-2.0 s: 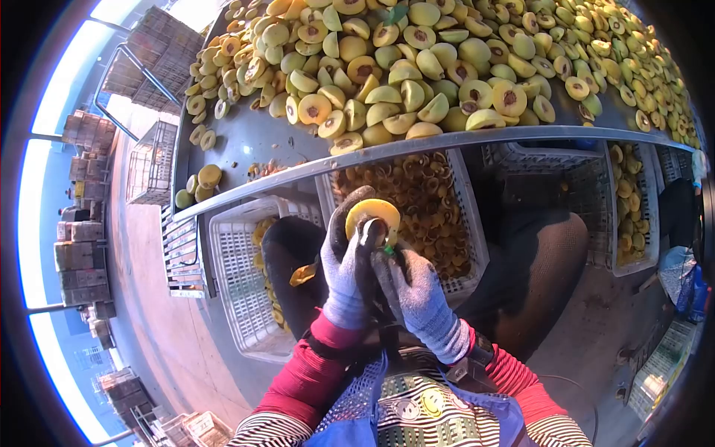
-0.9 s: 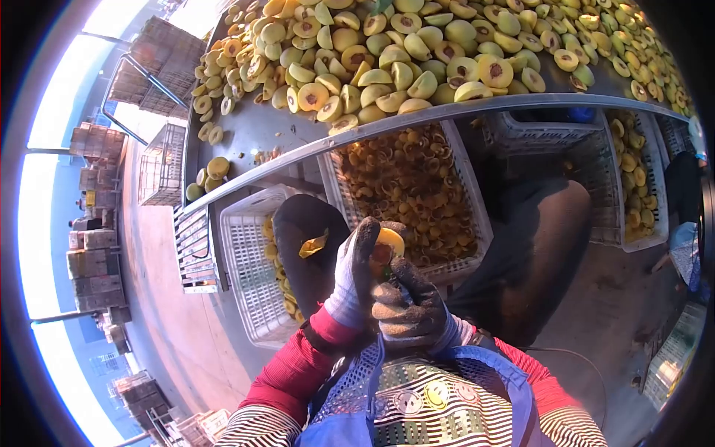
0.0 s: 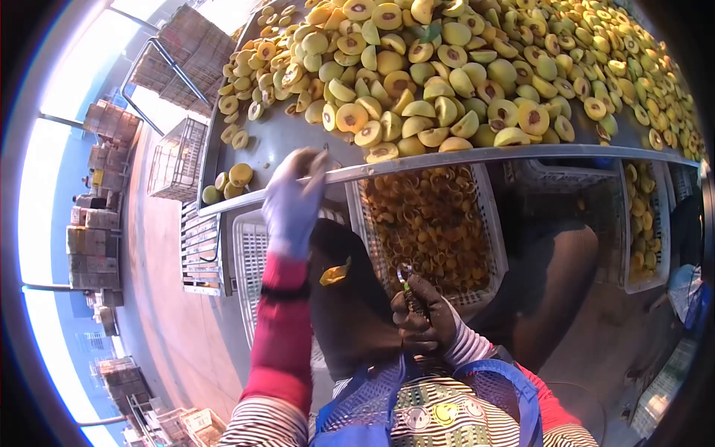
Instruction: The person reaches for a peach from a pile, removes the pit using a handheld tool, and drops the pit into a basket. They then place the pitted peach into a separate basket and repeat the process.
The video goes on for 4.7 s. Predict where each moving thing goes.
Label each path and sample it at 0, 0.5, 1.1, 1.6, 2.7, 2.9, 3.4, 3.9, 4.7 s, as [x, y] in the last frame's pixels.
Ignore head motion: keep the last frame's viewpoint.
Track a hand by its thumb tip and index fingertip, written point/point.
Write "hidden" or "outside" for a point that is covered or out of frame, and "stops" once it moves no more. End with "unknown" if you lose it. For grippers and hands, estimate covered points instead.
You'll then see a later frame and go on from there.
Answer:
green-collared pitting tool: [407, 287] [459, 239] [441, 278] [449, 294] [443, 310] [447, 294] [445, 266] [444, 233] [448, 279]
yellow peach half: [351, 117] [401, 188] [431, 258] [446, 274] [423, 281] [282, 258] hidden hidden hidden
yellow peach half: hidden [352, 119] [352, 119] [352, 119] [352, 119] [352, 119] [375, 164] [409, 236] [442, 258]
peach pit with flesh: hidden hidden [429, 263] [444, 279] [447, 290] [441, 278] [437, 253] hidden hidden
left hand: [327, 159]/[314, 158] [397, 196]/[390, 176] [410, 242]/[430, 246] [443, 265]/[440, 260] [420, 278]/[421, 271] [261, 254]/[285, 244] [361, 128]/[348, 99] [403, 218]/[409, 215] [425, 248]/[432, 237]
right hand: [418, 276]/[403, 310] [448, 246]/[446, 245] [436, 292]/[444, 280] [443, 311]/[441, 291] [456, 298]/[453, 337] [458, 283]/[450, 306] [451, 261]/[432, 270] [430, 251]/[423, 249] [439, 290]/[445, 272]

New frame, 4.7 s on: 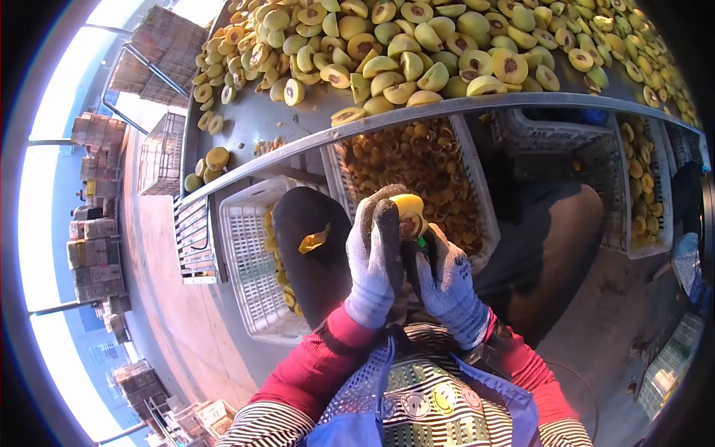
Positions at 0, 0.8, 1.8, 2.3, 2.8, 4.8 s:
green-collared pitting tool: [420, 240] [419, 254] [414, 281] [421, 263] [417, 243] hidden
yellow peach half: [406, 216] [406, 228] [417, 245] [339, 236] hidden hidden
yellow peach half: [294, 92] [294, 92] [294, 92] [294, 92] [292, 92] [434, 235]
left hand: [383, 205]/[397, 195] [389, 218]/[397, 208] [419, 236]/[429, 236] [314, 221]/[327, 209] [285, 79]/[274, 78] [426, 221]/[429, 212]
right hand: [410, 254]/[417, 233] [413, 267]/[411, 241] [409, 271]/[404, 305] [433, 251]/[429, 284] [429, 238]/[410, 259] [434, 282]/[419, 278]

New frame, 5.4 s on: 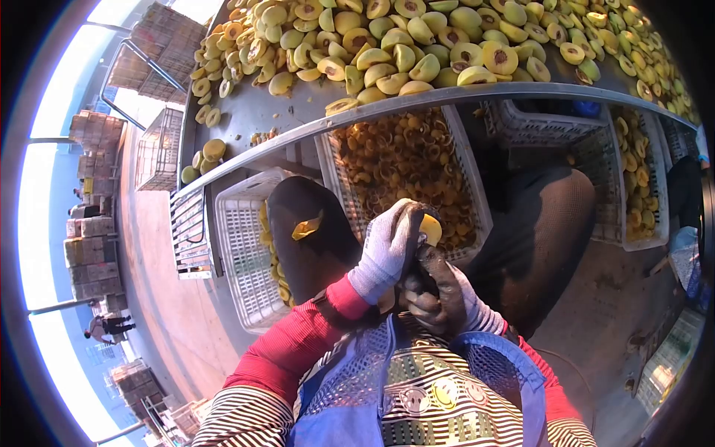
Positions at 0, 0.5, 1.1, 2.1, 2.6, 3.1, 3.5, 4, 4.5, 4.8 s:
green-collared pitting tool: [421, 248] [419, 252] [415, 227] [430, 197] [434, 205] [415, 233] [411, 243] hidden hidden hidden
yellow peach half: [427, 229] [237, 221] hidden hidden hidden hidden hidden hidden hidden hidden
yellow peach half: hidden hidden hidden [306, 91] [391, 228] [383, 212] [388, 219] [399, 223] [413, 215] [415, 217]
green leaf: outside outside hidden [315, 120] [406, 262] hidden hidden hidden [392, 293] [400, 302]
left hand: [414, 210]/[420, 213] [243, 217]/[231, 205] outside [303, 108]/[286, 78] [385, 200]/[387, 193] [377, 199]/[374, 190] [372, 204]/[383, 186] [389, 209]/[391, 194] [422, 206]/[420, 190] [429, 216]/[429, 192]
right hand: [425, 251]/[413, 273] [429, 247]/[413, 276] [412, 223]/[403, 242] [420, 211]/[412, 205] [412, 233]/[414, 206] [406, 245]/[412, 231] [404, 263]/[415, 234] [411, 265]/[413, 245] [403, 293]/[411, 245] [437, 259]/[408, 257]

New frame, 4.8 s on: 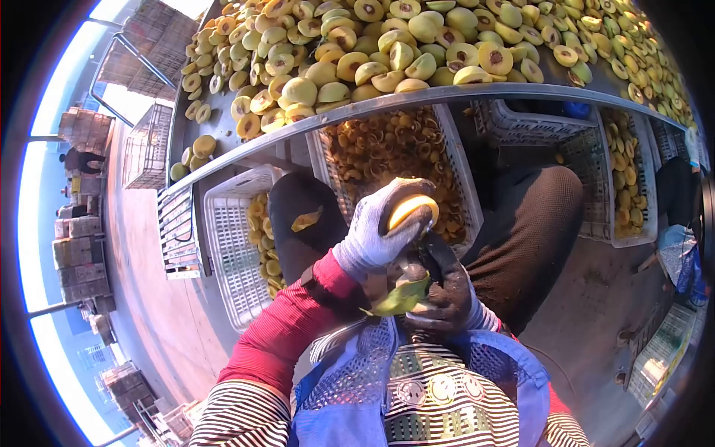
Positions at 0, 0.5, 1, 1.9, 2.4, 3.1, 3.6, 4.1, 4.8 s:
green-collared pitting tool: hidden [417, 258] [403, 270] [404, 225] [428, 173] [410, 211] [416, 237] [440, 248] [411, 214]
yellow peach half: [412, 213] [410, 223] [397, 234] hidden hidden hidden hidden hidden hidden
yellow peach half: hidden hidden hidden hidden [391, 159] [379, 194] [400, 210] [408, 222] hidden
yellow peach half: hidden hidden hidden hidden [295, 113] [295, 113] [295, 113] [295, 113] [303, 96]
green leaf: [400, 298] [412, 301] [414, 320] [379, 258] hidden hidden hidden hidden hidden
peach pit with flesh: hidden hidden hidden hidden hidden hidden [408, 216] [443, 221] hidden
left hand: [427, 212]/[426, 189] [420, 223]/[423, 204] [413, 237]/[411, 215] [291, 133]/[268, 110] [371, 127]/[383, 140] [361, 171]/[373, 165] [402, 189]/[408, 188] [384, 193]/[414, 201] [313, 99]/[302, 84]
right hand: [435, 255]/[406, 254] [423, 250]/[395, 253] [418, 251]/[419, 288] [396, 240]/[399, 236] [417, 192]/[423, 175] [405, 221]/[412, 210] [409, 255]/[412, 228] [445, 232]/[444, 278] [420, 211]/[403, 239]

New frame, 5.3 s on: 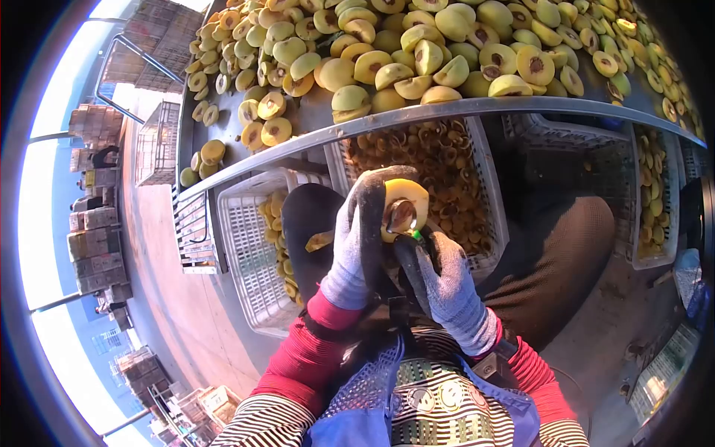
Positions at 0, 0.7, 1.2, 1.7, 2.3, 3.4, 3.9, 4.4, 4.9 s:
green-collared pitting tool: [413, 234] [437, 282] [436, 271] [423, 235] [419, 234] [416, 262] [418, 223] [445, 214] [442, 261]
yellow peach half: [402, 209] [450, 258] [265, 224] hidden hidden hidden hidden hidden hidden
yellow peach half: [276, 131] [276, 131] [276, 131] [293, 125] [408, 210] hidden hidden hidden hidden
yellow peach half: hidden hidden hidden hidden [248, 113] [248, 113] [279, 125] [408, 222] [435, 243]
left hand: [387, 187]/[405, 178] [443, 242]/[450, 224] [256, 211]/[264, 201] [295, 118]/[287, 112] [388, 195]/[399, 183] [243, 214]/[249, 209] [282, 126]/[271, 119] [403, 203]/[418, 198] [409, 218]/[435, 213]
right hand: [404, 250]/[414, 248] [444, 287]/[427, 322] [451, 257]/[445, 299] [437, 229]/[415, 261] [413, 245]/[418, 227] [434, 248]/[428, 289] [423, 221]/[405, 250] [425, 241]/[437, 206] [432, 280]/[447, 254]

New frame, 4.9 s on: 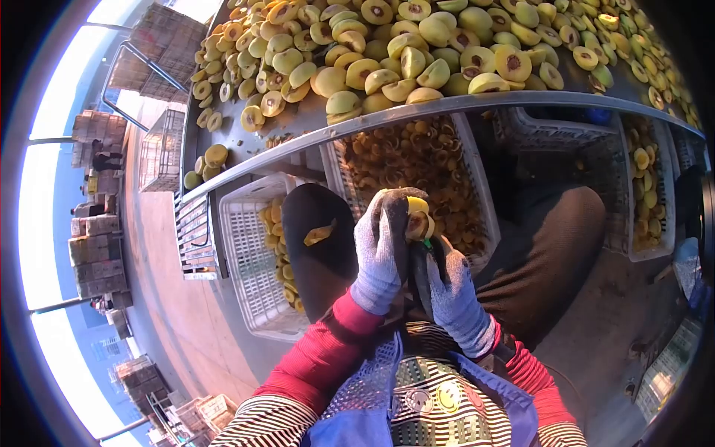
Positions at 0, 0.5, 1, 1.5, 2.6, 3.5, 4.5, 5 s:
green-collared pitting tool: [426, 241] [430, 251] [409, 225] [434, 220] [434, 250] hidden [430, 277] [430, 260]
yellow peach half: [414, 218] [381, 225] hidden hidden hidden hidden hidden hidden
greenish peach half: [343, 104] [343, 104] [346, 99] [333, 98] [427, 227] [429, 230] [432, 243] [267, 222]
left hand: [390, 197]/[416, 196] [354, 218]/[373, 205] [352, 105]/[337, 73] [343, 96]/[324, 80] [413, 205]/[422, 199] [428, 212]/[433, 212] [443, 247]/[448, 228] [262, 212]/[268, 205]
right hand: [418, 261]/[429, 233] [442, 241]/[438, 287] [421, 219]/[401, 250] [436, 220]/[419, 244] [423, 281]/[426, 258] [428, 281]/[430, 256] [437, 263]/[437, 306] [443, 245]/[436, 279]

